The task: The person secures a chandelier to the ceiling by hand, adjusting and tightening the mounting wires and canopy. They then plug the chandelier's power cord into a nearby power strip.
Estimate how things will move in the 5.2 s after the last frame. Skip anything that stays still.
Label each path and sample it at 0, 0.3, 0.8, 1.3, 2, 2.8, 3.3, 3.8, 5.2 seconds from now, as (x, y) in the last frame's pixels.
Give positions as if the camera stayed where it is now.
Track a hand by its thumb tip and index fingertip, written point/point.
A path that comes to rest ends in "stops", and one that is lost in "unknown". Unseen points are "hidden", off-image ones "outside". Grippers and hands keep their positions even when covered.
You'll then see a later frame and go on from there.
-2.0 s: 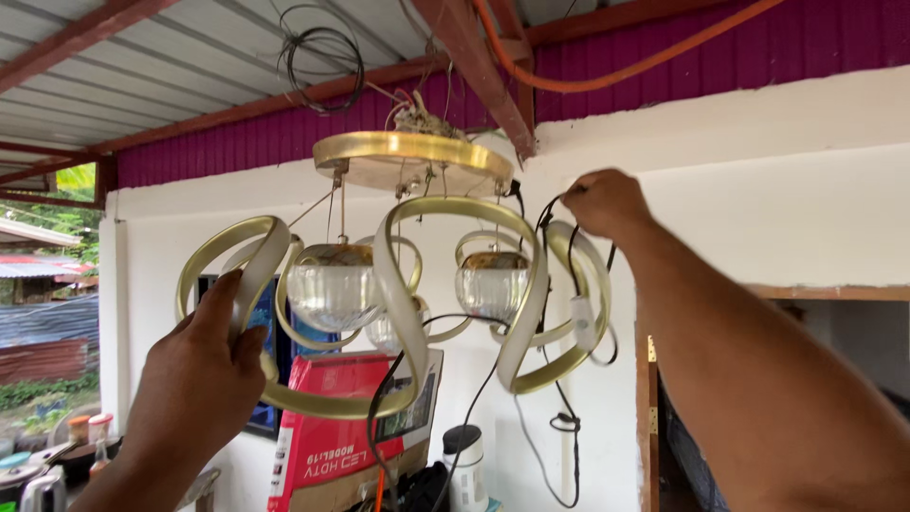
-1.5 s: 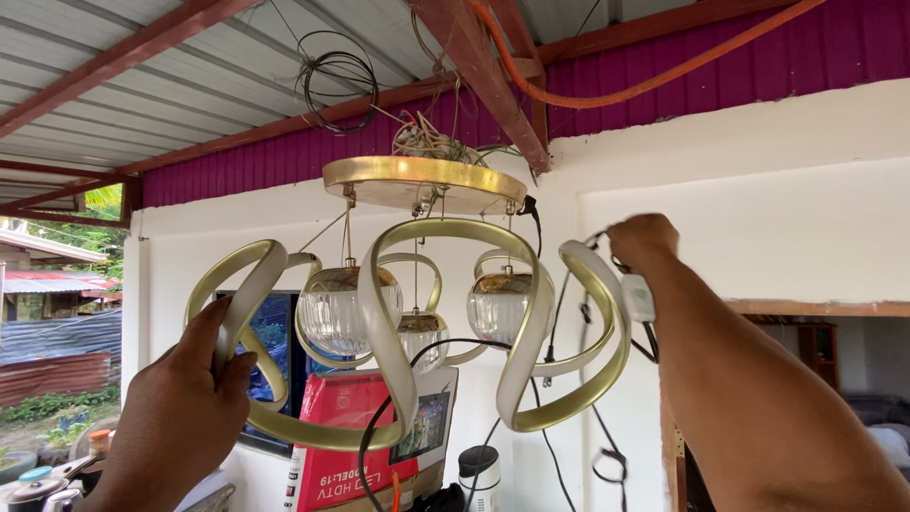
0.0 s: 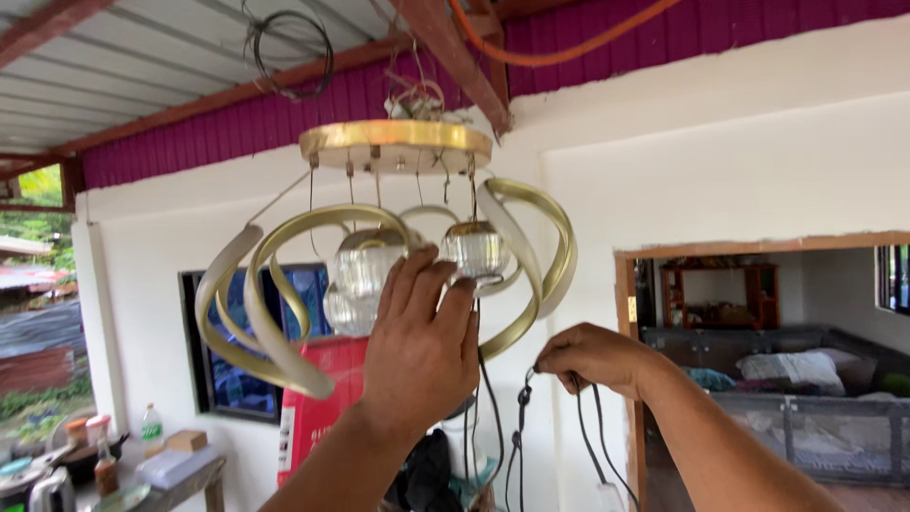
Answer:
gold chandelier with glass globes: (390, 256) (395, 258) (384, 275) stops
black power cord with switch and plug: (532, 391) (515, 394) (500, 426) (530, 446) (495, 402) (499, 412) (492, 414) (479, 385) (483, 389)
left hand: (471, 311)/(471, 282) (452, 364)/(447, 332) (481, 386)/(471, 384) (470, 360)/(463, 367) (444, 344)/(445, 332) (495, 417)/(493, 416) (486, 430)/(485, 445) (467, 354)/(482, 364) (457, 342)/(489, 373)
right hand: (542, 363)/(538, 371) (527, 367)/(525, 375) (494, 408)/(484, 395) (530, 415)/(528, 411) (510, 379)/(499, 367) (478, 368)/(481, 383) (491, 370)/(494, 374) (520, 389)/(500, 370) (491, 385)/(480, 365)

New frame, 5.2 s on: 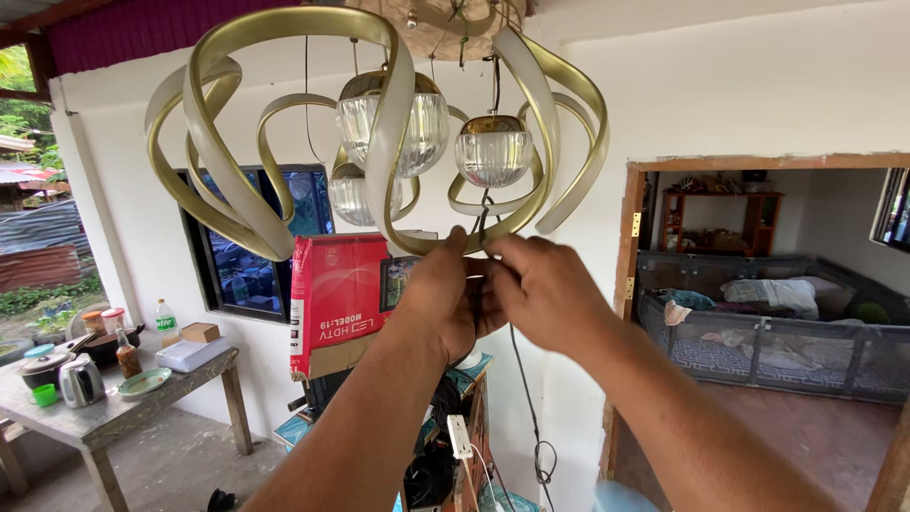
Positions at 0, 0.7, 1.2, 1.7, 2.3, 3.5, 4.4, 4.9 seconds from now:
black power cord with switch and plug: (488, 277) (501, 334) (485, 311) (491, 323) (497, 302) (496, 306) (509, 329) (510, 340)
left hand: (461, 233)/(493, 264) (494, 294)/(503, 305) (469, 277)/(467, 282) (485, 278)/(491, 281) (490, 305)/(495, 310) (481, 270)/(483, 294) (512, 352)/(503, 356) (510, 361)/(507, 368)
right hand: (496, 271)/(486, 253) (474, 245)/(479, 231) (489, 251)/(494, 244) (487, 379)/(484, 371) (488, 281)/(503, 294) (495, 281)/(504, 282) (498, 255)/(520, 251) (508, 265)/(499, 280)

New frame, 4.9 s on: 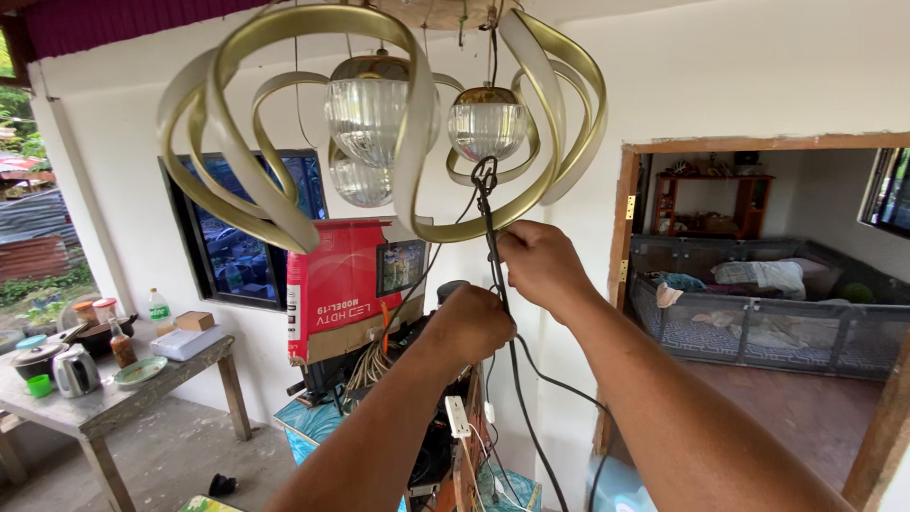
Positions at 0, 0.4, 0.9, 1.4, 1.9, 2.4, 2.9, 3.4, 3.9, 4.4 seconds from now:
black power cord with switch and plug: (505, 310) (505, 309) (487, 319) (486, 283) (480, 274) (501, 283) (491, 318) (488, 356) (462, 318) (472, 309)
left hand: (504, 330)/(501, 338) (499, 315)/(495, 318) (490, 254)/(486, 263) (489, 277)/(483, 288) (488, 281)/(484, 289) (490, 268)/(495, 269) (486, 267)/(500, 276) (501, 331)/(499, 351) (447, 277)/(458, 278) (467, 256)/(480, 248)
right hand: (502, 235)/(494, 251) (488, 258)/(494, 264) (492, 350)/(500, 357) (472, 226)/(508, 225) (467, 223)/(495, 229) (471, 220)/(481, 212) (499, 308)/(499, 299) (470, 213)/(504, 170) (499, 219)/(494, 214) (493, 318)/(485, 307)

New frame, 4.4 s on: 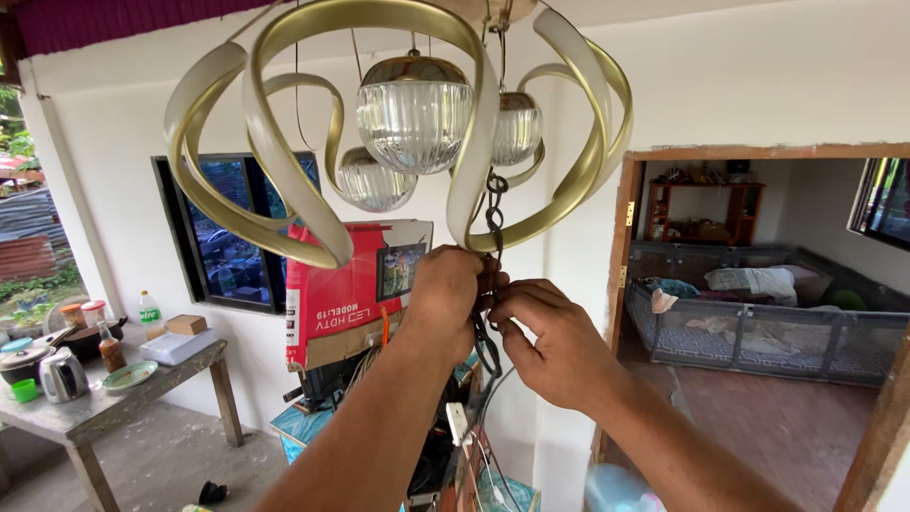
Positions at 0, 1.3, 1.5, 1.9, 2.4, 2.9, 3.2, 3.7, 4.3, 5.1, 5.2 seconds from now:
black power cord with switch and plug: (485, 320) (484, 296) (473, 337) (494, 301) (499, 327) (488, 338) (484, 315) (518, 373) (468, 344) (512, 347) (525, 343)
left hand: (479, 265)/(492, 257) (470, 281)/(478, 288) (469, 288)/(470, 288) (493, 252)/(502, 259) (478, 291)/(495, 290) (471, 319)/(481, 303) (468, 246)/(489, 266) (531, 348)/(520, 371) (458, 352)/(460, 370) (498, 304)/(516, 300) (513, 298)/(533, 297)
right hand: (507, 329)/(499, 318) (483, 218)/(493, 176) (488, 291)/(488, 238) (492, 356)/(478, 344) (487, 230)/(492, 271) (488, 272)/(498, 270) (497, 362)/(495, 351) (511, 255)/(543, 261) (526, 321)/(522, 323) (471, 436)/(491, 375) (483, 403)/(490, 394)

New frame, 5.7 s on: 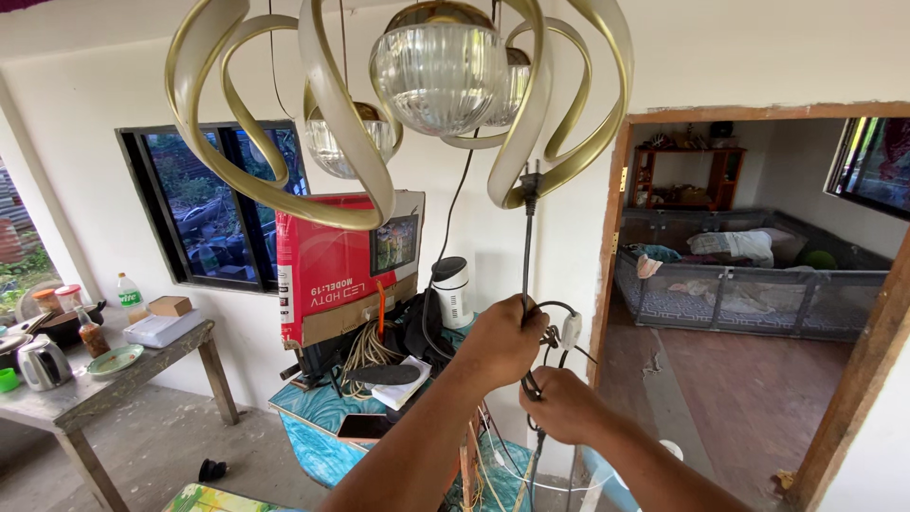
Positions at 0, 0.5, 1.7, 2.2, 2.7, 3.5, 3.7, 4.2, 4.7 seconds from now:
black power cord with switch and plug: (543, 348) (527, 344) (543, 298) (481, 292) (460, 292) (489, 336) (484, 356) (487, 357) (474, 354)
left hand: (545, 315)/(531, 329) (503, 316)/(501, 313) (475, 267)/(477, 273) (421, 297)/(426, 297) (381, 307)/(385, 304) (468, 373)/(458, 391) (450, 377)/(447, 383) (457, 387)/(456, 392) (443, 373)/(444, 384)
right hand: (523, 391)/(541, 405) (544, 369)/(550, 367) (541, 316)/(540, 314) (477, 301)/(478, 299) (454, 297)/(455, 298) (473, 320)/(471, 327) (473, 330)/(474, 338) (473, 331)/(474, 339) (464, 328)/(462, 330)

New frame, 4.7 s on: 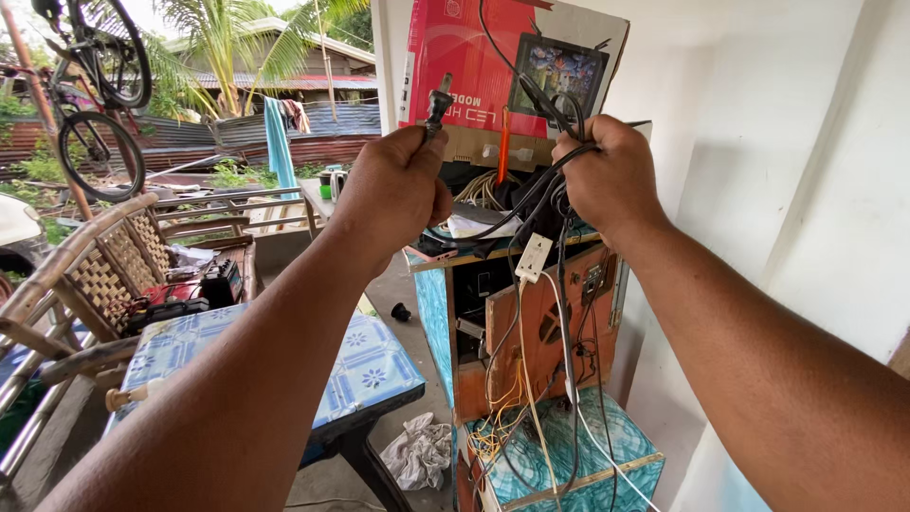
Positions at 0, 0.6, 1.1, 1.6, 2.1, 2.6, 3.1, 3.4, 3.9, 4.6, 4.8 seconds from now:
black power cord with switch and plug: (547, 178) (524, 143) (522, 152) (505, 166) (508, 166) (469, 168) (451, 151) (461, 169) (480, 181) (497, 187) (504, 191)
left hand: (444, 138)/(450, 171) (437, 103)/(445, 130) (457, 128)/(462, 149) (493, 166)/(490, 171) (483, 180)/(471, 167) (431, 169)/(413, 147) (415, 170)/(405, 150) (421, 186)/(416, 157) (449, 186)/(447, 168) (473, 179)/(476, 167) (485, 177)/(491, 175)
right hand: (560, 144)/(558, 151) (553, 103)/(544, 110) (527, 115)/(518, 120) (490, 122)/(486, 131) (498, 99)/(493, 105) (472, 96)/(466, 103) (447, 104)/(447, 107) (455, 132)/(456, 135) (458, 143)/(459, 142) (479, 145)/(480, 146) (488, 147)/(492, 146)

